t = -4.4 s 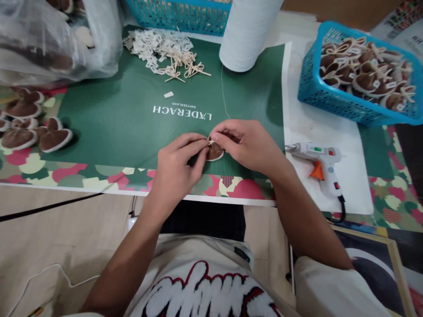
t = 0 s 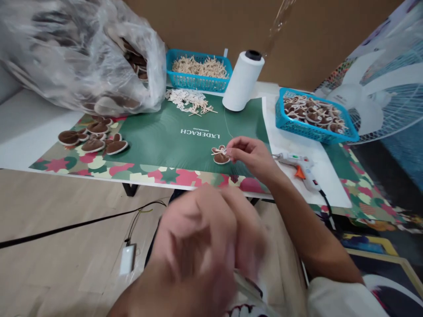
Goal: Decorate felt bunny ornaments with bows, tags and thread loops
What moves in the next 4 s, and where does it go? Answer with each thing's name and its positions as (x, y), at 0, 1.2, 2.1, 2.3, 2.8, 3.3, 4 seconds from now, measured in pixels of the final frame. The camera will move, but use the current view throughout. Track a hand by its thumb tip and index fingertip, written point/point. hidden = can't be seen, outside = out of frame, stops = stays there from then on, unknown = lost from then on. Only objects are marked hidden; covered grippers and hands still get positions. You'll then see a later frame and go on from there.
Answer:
brown felt bunny ornament: (221, 156) (225, 148) (224, 149) (223, 149) (223, 150) (223, 150) (219, 150)
left hand: (237, 220)/(221, 222) (224, 155)/(230, 148) (228, 152)/(230, 147) (227, 152)/(228, 146) (227, 154)/(227, 146) (225, 154)/(226, 145) (221, 154)/(219, 145)
right hand: (226, 150)/(229, 151) (234, 155)/(231, 157) (233, 162)/(226, 156) (232, 163)/(226, 156) (232, 163)/(226, 155) (231, 162)/(226, 156) (227, 152)/(217, 147)

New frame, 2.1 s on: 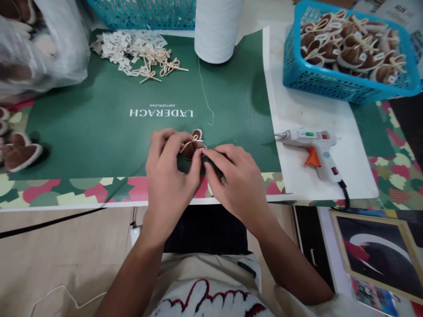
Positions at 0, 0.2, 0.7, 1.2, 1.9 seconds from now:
left hand: (200, 150)/(201, 141) (199, 150)/(199, 139) (199, 151)/(197, 139) (197, 151)/(195, 138) (191, 151)/(185, 138)
right hand: (211, 163)/(201, 153) (209, 164)/(200, 152) (208, 163)/(201, 151) (208, 162)/(201, 151) (200, 149)/(185, 140)

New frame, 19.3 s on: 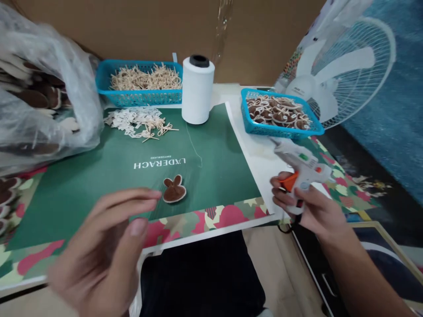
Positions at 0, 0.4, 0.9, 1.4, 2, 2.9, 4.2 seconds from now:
white hot glue gun: (304, 167) (243, 171) (220, 181) (219, 181) (219, 181) (222, 181) (232, 191)
right hand: (289, 184)/(280, 179) (234, 189)/(228, 184) (216, 200)/(217, 199) (216, 200)/(217, 200) (217, 200)/(220, 199) (218, 200)/(220, 199) (227, 211)/(229, 214)

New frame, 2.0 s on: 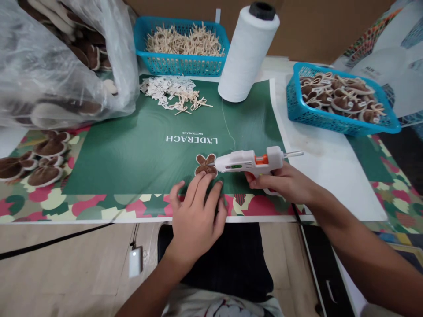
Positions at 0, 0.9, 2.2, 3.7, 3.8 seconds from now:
white hot glue gun: (256, 164) (258, 165) (267, 178) (274, 176) (274, 176)
right hand: (250, 183)/(253, 183) (251, 183)/(252, 184) (258, 197)/(259, 200) (262, 195)/(262, 197) (262, 195)/(262, 197)

